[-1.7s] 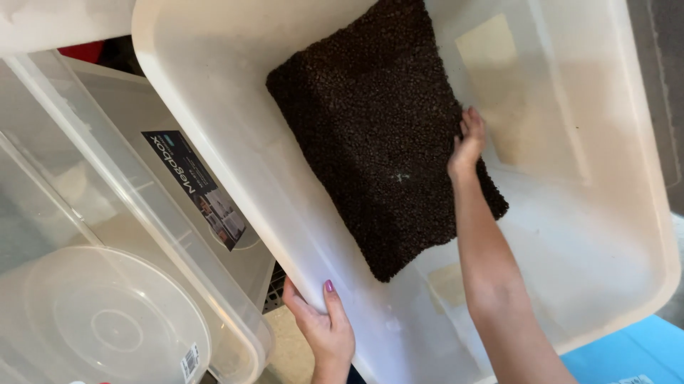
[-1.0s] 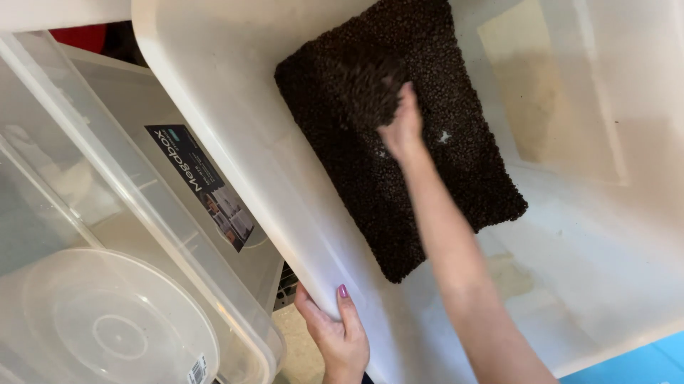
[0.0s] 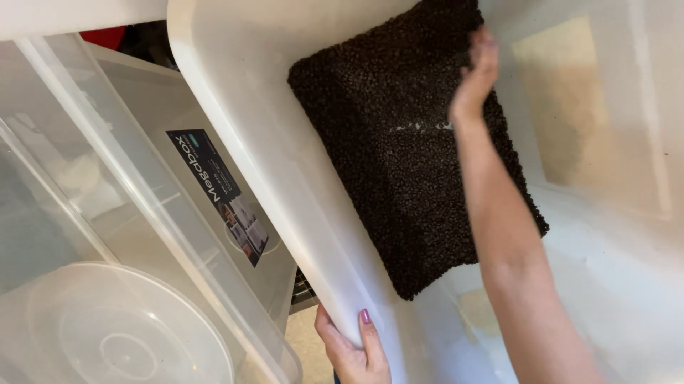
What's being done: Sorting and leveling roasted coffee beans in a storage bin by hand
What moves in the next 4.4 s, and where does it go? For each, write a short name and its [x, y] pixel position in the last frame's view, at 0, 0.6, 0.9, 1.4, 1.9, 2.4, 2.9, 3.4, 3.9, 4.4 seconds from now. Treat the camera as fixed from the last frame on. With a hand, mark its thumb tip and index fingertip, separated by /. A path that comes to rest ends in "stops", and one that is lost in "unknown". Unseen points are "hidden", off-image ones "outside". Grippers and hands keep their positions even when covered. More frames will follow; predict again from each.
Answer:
pile of dark roasted coffee beans: [417, 149] [412, 146] [413, 148] [408, 148] [405, 147] [404, 145] [402, 147] [411, 150] [407, 149] [411, 154]
right hand: [485, 43]/[482, 27] [336, 153]/[334, 140] [413, 179]/[410, 152] [400, 223]/[412, 206] [436, 254]/[424, 252] [496, 223]/[480, 213] [438, 248]/[440, 246] [410, 230]/[398, 234] [484, 195]/[474, 186] [445, 168]/[417, 165]

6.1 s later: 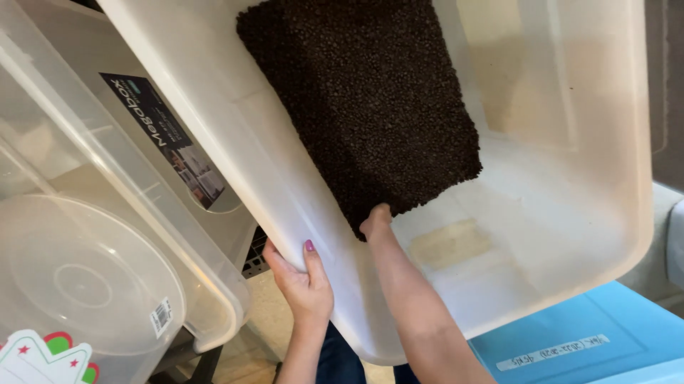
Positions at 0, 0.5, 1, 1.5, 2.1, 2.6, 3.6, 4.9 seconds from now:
pile of dark roasted coffee beans: [361, 98] [365, 91] [365, 95] [360, 88] [362, 81] [369, 86] [370, 89] [361, 84]
right hand: [382, 212]/[382, 212] [409, 86]/[398, 86] [420, 70]/[417, 76] outside [331, 133]/[333, 123] [312, 99]/[305, 80] [383, 174]/[375, 161] [363, 29]/[359, 10]

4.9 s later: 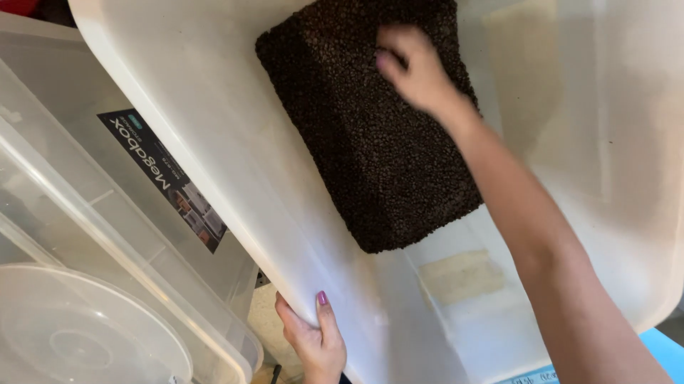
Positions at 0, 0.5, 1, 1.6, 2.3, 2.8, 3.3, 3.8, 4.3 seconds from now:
pile of dark roasted coffee beans: [376, 115] [381, 112] [381, 121] [387, 127] [408, 162] [400, 164] [391, 157] [390, 157] [388, 144]
left hand: [320, 297]/[290, 281] [320, 294]/[293, 279] [318, 297]/[292, 280] [321, 288]/[296, 276] [316, 278]/[278, 265] [322, 291]/[286, 272] [318, 303]/[300, 289] [318, 306]/[299, 290] [325, 293]/[290, 273]
right hand: [382, 59]/[378, 37] [344, 102]/[342, 81] [389, 227]/[386, 224] [458, 233]/[459, 222] [418, 292]/[408, 278] [418, 191]/[413, 185] [411, 184]/[410, 171] [443, 184]/[444, 175] [359, 235]/[360, 214]

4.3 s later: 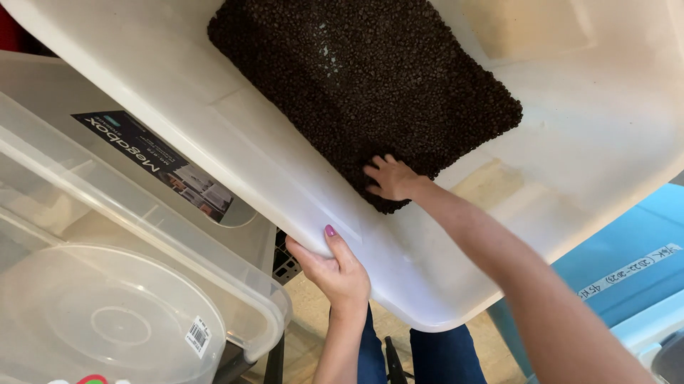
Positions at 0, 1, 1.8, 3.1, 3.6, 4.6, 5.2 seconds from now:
pile of dark roasted coffee beans: [361, 83] [361, 87] [360, 82] [354, 81] [354, 86] [352, 84] [355, 66]
left hand: [330, 224]/[292, 216] [330, 226]/[290, 221] [326, 234]/[301, 225] [325, 235]/[296, 225] [324, 237]/[294, 227] [326, 226]/[300, 222] [318, 230]/[298, 221]
right hand: [368, 189]/[364, 171] [477, 139]/[469, 119] [444, 76]/[449, 59] [457, 37]/[444, 29] [353, 113]/[354, 108] [461, 145]/[456, 148] [467, 161]/[443, 157]

